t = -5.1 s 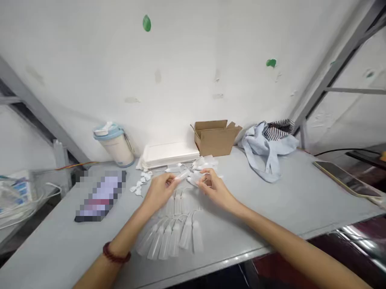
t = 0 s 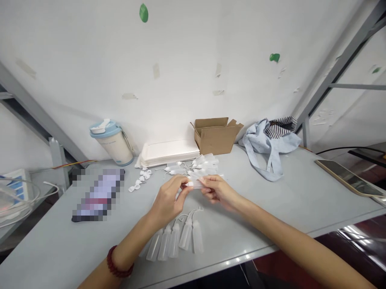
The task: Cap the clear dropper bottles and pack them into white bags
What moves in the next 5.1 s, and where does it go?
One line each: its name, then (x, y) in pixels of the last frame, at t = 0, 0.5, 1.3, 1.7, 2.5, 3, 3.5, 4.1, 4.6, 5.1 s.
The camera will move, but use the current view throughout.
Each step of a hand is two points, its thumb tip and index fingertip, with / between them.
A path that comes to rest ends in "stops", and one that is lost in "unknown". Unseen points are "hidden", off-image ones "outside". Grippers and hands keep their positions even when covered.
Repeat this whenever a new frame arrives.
clear dropper bottle: (198, 238) (198, 238) (198, 238) (198, 238) (198, 238) (197, 240) (199, 237) (198, 200) (196, 190) (194, 190)
white needle-tip cap: hidden hidden hidden hidden hidden (139, 186) (146, 181) (186, 204) (188, 189) (189, 190)
left hand: (189, 185)/(192, 186) (185, 177)/(187, 191) (190, 184)/(189, 200) (192, 192)/(185, 206) (134, 186)/(133, 186) (138, 190)/(142, 187) (150, 181)/(146, 182) (190, 209)/(188, 209) (192, 190)/(190, 192) (194, 191)/(194, 189)
right hand: (199, 177)/(206, 188) (200, 187)/(190, 178) (199, 185)/(193, 182) (198, 182)/(195, 188) (199, 187)/(207, 194) (191, 232)/(214, 244) (194, 234)/(213, 241) (198, 195)/(206, 203) (198, 191)/(204, 195) (195, 194)/(199, 195)

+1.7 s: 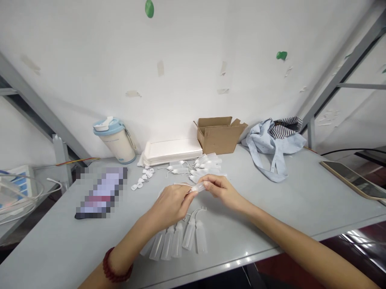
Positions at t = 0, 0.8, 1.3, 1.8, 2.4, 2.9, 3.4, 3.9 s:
clear dropper bottle: (201, 238) (201, 238) (201, 241) (203, 238) (202, 200) (201, 190) (197, 190) (196, 190)
white needle-tip cap: (193, 189) (192, 177) (192, 177) (192, 177) (192, 177) hidden hidden hidden
white needle-tip cap: hidden hidden (142, 185) (149, 180) (191, 204) (192, 189) stops
left hand: (196, 192)/(189, 206) (137, 185)/(136, 184) (141, 188)/(145, 185) (153, 180)/(149, 181) (195, 209)/(192, 209) (196, 190)/(194, 191) (198, 191)/(198, 189) (198, 191)/(198, 191)
right hand: (202, 182)/(199, 188) (203, 187)/(211, 194) (195, 233)/(219, 245) (198, 235)/(217, 242) (203, 195)/(210, 203) (203, 191)/(208, 195) (198, 194)/(202, 195) (198, 194)/(202, 195)

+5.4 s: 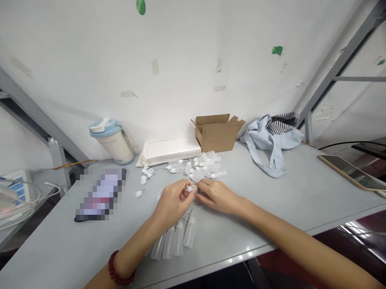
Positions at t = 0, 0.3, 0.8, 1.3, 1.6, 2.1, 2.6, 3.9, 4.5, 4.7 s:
left hand: (193, 189)/(194, 191) (192, 191)/(193, 189) (193, 193)/(194, 189) (190, 188)/(198, 187) (193, 188)/(198, 186) (194, 189)/(200, 187) (191, 184)/(194, 182) (194, 191)/(192, 191) (193, 190)/(192, 193) (193, 186)/(191, 189)
right hand: (196, 194)/(200, 195) (197, 196)/(191, 186) (196, 190)/(192, 190) (196, 191)/(191, 189) (195, 193)/(191, 191) (191, 200)/(191, 195) (196, 194)/(190, 191) (199, 182)/(199, 183) (198, 182)/(201, 184) (200, 180)/(202, 186)

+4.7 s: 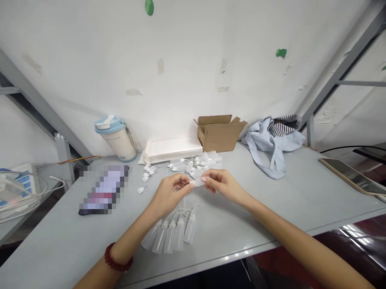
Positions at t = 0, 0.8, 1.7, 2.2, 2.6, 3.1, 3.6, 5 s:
clear dropper bottle: (189, 229) (189, 229) (189, 229) (189, 229) (189, 229) (189, 229) (189, 229) (198, 222)
white needle-tip cap: (192, 184) (194, 185) (194, 186) (194, 189) (196, 189) (196, 193) (189, 179) (192, 174)
white needle-tip cap: (141, 190) (141, 190) (141, 190) (141, 190) (141, 190) (141, 190) (141, 190) (151, 181)
left hand: (195, 184)/(192, 187) (195, 188)/(197, 191) (198, 187)/(196, 198) (196, 192)/(191, 204) (200, 189)/(195, 204) (199, 194)/(191, 204) (192, 182)/(191, 186) (154, 183)/(152, 186)
right hand: (201, 178)/(203, 184) (205, 172)/(206, 185) (202, 179)/(200, 177) (200, 177)/(205, 186) (201, 182)/(199, 183) (200, 179)/(204, 188) (201, 178)/(200, 180) (198, 238)/(195, 242)

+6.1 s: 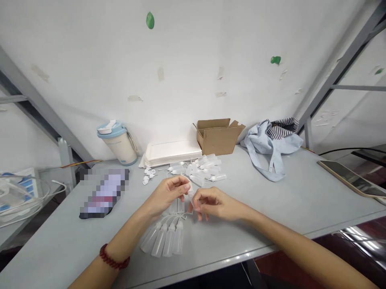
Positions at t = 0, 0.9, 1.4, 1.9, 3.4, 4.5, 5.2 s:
clear dropper bottle: (195, 205) (192, 197) (192, 197) (191, 200) (198, 187) (197, 189) (208, 173)
left hand: (191, 184)/(190, 188) (189, 183)/(191, 186) (190, 185)/(191, 185) (189, 188)/(188, 187) (194, 190)/(191, 198) (190, 192)/(192, 190) (153, 171)/(154, 171)
right hand: (196, 209)/(198, 211) (196, 205)/(204, 198) (197, 204)/(205, 197) (196, 206)/(204, 200) (200, 180)/(205, 186) (198, 181)/(203, 190) (210, 171)/(207, 169)

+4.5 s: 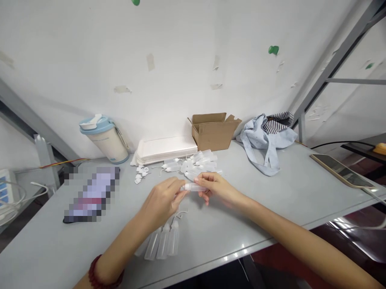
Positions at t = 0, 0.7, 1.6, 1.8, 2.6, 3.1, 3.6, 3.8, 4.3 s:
clear dropper bottle: (193, 187) (204, 170) (200, 171) (200, 171) (200, 171) hidden hidden hidden hidden
clear dropper bottle: (173, 240) (173, 240) (173, 240) (173, 240) (185, 219) (190, 190) (188, 191) (187, 189) (194, 190)
white needle-tip cap: hidden hidden hidden (141, 185) (156, 177) (181, 182) (184, 185) (183, 183) (183, 182)
left hand: (185, 190)/(188, 188) (145, 169)/(147, 169) unknown
right hand: (194, 178)/(199, 188) (206, 167)/(203, 166) (185, 235)/(175, 227) (184, 247)/(171, 237) (186, 233)/(184, 230) (196, 200)/(190, 205) (195, 202)/(192, 213) (194, 198)/(192, 209) (197, 187)/(200, 185)

